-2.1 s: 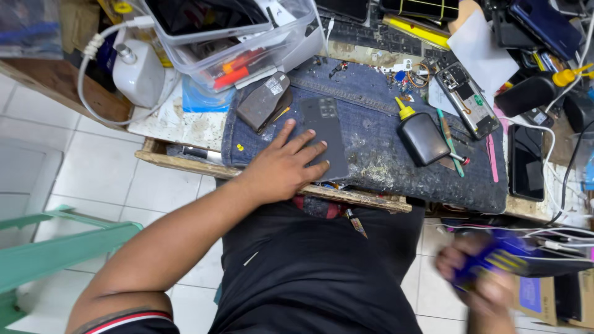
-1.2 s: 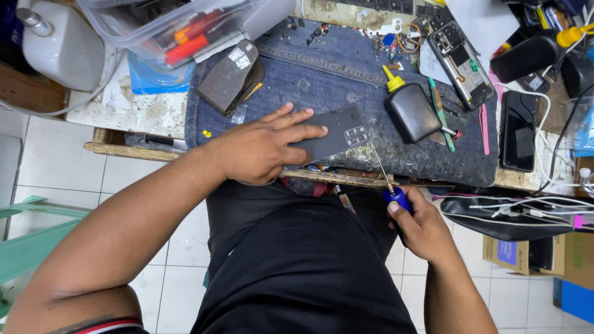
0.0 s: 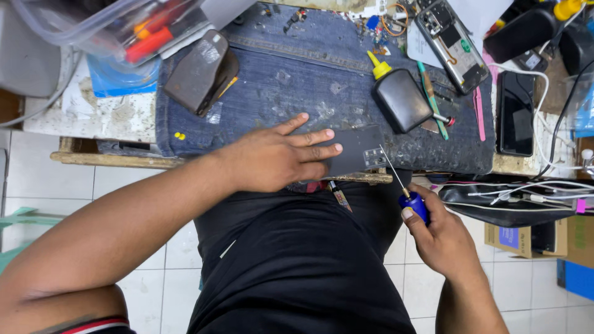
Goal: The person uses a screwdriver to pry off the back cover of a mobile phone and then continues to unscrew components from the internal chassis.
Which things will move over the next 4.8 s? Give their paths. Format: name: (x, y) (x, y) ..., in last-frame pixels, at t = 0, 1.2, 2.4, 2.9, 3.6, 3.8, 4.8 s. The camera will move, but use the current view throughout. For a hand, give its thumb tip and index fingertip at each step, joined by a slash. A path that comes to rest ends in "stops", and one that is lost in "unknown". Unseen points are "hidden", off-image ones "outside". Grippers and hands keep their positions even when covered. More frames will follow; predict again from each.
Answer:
dark gray phone back cover: (339, 154) (347, 143) (342, 145) (322, 140) (323, 140) (322, 139) (315, 144)
blue-handled screwdriver tool: (414, 208) (419, 209) (434, 209) (419, 189) (414, 184) (411, 184) (382, 191)
left hand: (305, 177)/(321, 170) (318, 184)/(328, 168) (312, 170)/(327, 165) (283, 174)/(308, 155) (292, 174)/(306, 157) (293, 174)/(308, 156) (290, 180)/(307, 158)
right hand: (406, 211)/(412, 191) (407, 209)/(419, 189) (423, 217)/(430, 186) (414, 197)/(415, 169) (409, 194)/(411, 166) (406, 195)/(408, 165) (375, 200)/(382, 169)

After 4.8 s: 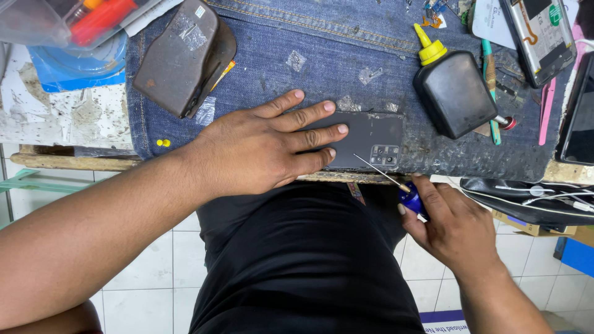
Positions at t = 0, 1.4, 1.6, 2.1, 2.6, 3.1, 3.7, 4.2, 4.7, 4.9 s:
blue-handled screwdriver tool: (413, 199) (377, 206) (396, 210) (397, 211) (393, 216) (411, 213) (384, 221) (375, 221) (378, 213) (372, 214)
left hand: (308, 182)/(331, 156) (307, 188)/(331, 155) (306, 192)/(329, 158) (313, 191)/(332, 161) (311, 198)/(330, 162) (323, 187)/(323, 159) (313, 172)/(326, 148) (321, 164)/(340, 141) (324, 167)/(342, 140) (321, 162)/(343, 136)
right hand: (401, 207)/(418, 173) (363, 208)/(381, 181) (380, 211)/(400, 185) (383, 215)/(403, 187) (378, 219)/(398, 189) (394, 216)/(418, 189) (370, 226)/(391, 193) (362, 228)/(380, 195) (363, 220)/(382, 189) (357, 219)/(375, 187)

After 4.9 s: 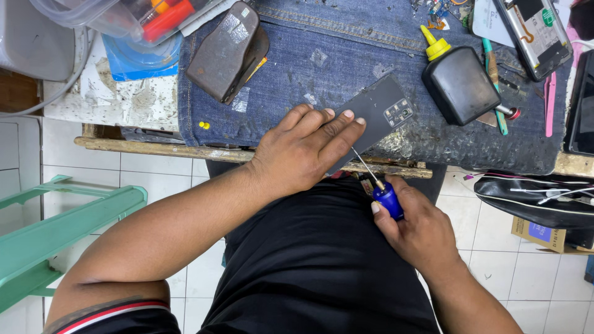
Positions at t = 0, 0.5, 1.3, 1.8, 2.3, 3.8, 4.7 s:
dark gray phone back cover: (364, 122) (362, 123) (363, 121) (362, 121) (363, 122) (359, 103) (345, 107)
blue-handled screwdriver tool: (388, 200) (384, 200) (389, 200) (391, 207) (396, 207) (411, 200) (410, 192)
left hand: (342, 148)/(362, 123) (342, 159)/(361, 117) (340, 148)/(363, 112) (340, 155)/(363, 112) (336, 152)/(363, 113) (327, 166)/(348, 124) (323, 171)/(339, 125)
right hand: (374, 204)/(390, 175) (372, 204)/(388, 175) (375, 206)/(390, 175) (379, 214)/(393, 183) (383, 213)/(398, 183) (399, 208)/(411, 176) (399, 201)/(408, 165)

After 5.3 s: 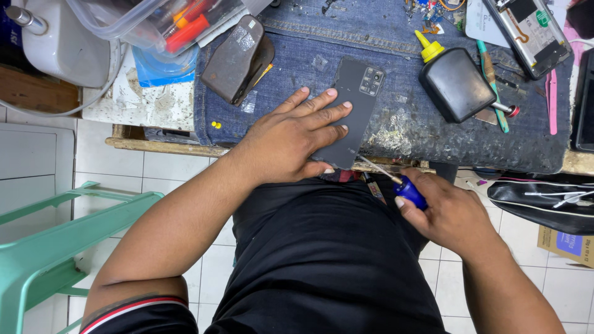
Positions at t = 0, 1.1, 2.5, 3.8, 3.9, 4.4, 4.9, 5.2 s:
dark gray phone back cover: (349, 114) (345, 114) (344, 110) (330, 124) (331, 126) (334, 132) stops
blue-handled screwdriver tool: (409, 193) (425, 201) (412, 199) (416, 197) (419, 200) (410, 201) (403, 201) (410, 198)
left hand: (329, 176)/(344, 131) (348, 179)/(356, 116) (354, 165)/(358, 110) (363, 164)/(354, 106) (355, 156)/(373, 127) (343, 148)/(363, 130) (345, 146)/(363, 127) (348, 146)/(366, 125)
right hand: (399, 201)/(407, 170) (414, 206)/(425, 176) (401, 204)/(413, 176) (405, 203)/(416, 173) (407, 202)/(418, 174) (399, 206)/(412, 178) (390, 205)/(403, 179) (397, 201)/(413, 176)

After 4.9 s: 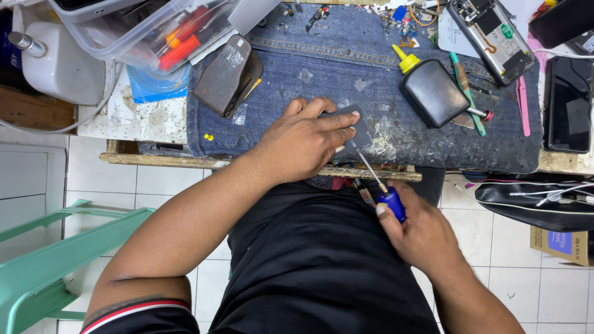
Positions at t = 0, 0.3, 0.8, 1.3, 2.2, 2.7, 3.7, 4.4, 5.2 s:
blue-handled screwdriver tool: (392, 203) (398, 200) (390, 200) (387, 198) (384, 197) (374, 199) (391, 200) (391, 207) (392, 202)
left hand: (334, 152)/(350, 133) (337, 152)/(353, 132) (335, 153)/(353, 133) (338, 154)/(356, 136) (335, 154)/(353, 140) (335, 153)/(349, 142) (330, 175)/(351, 128) (326, 165)/(358, 142) (327, 165)/(359, 140)
right hand: (380, 207)/(391, 182) (386, 203)/(400, 179) (379, 203)/(394, 178) (376, 200)/(389, 174) (373, 201)/(384, 175) (365, 204)/(375, 178) (379, 201)/(394, 175) (380, 210)/(393, 184) (380, 207)/(391, 180)

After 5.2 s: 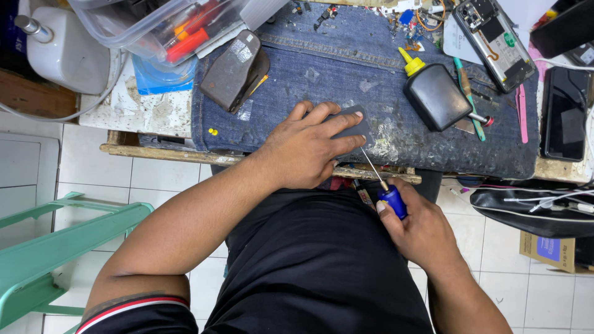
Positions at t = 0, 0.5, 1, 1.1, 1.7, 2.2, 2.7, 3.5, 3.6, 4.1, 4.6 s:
blue-handled screwdriver tool: (392, 201) (390, 202) (391, 206) (390, 205) (389, 202) (386, 198) (381, 197) (386, 201) (387, 201) (382, 204) (378, 204)
left hand: (329, 163)/(362, 139) (326, 163)/(360, 139) (326, 162)/(360, 139) (325, 163)/(360, 139) (328, 161)/(362, 139) (327, 162)/(361, 137) (328, 162)/(361, 134) (326, 157)/(364, 126) stops
right hand: (379, 206)/(391, 180) (379, 204)/(390, 178) (381, 208)/(390, 185) (378, 209)/(387, 184) (378, 205)/(387, 180) (374, 203)/(381, 177) (370, 201)/(378, 175) (376, 204)/(384, 181) (376, 205)/(386, 181) (371, 208)/(378, 184) (368, 209)/(375, 184)

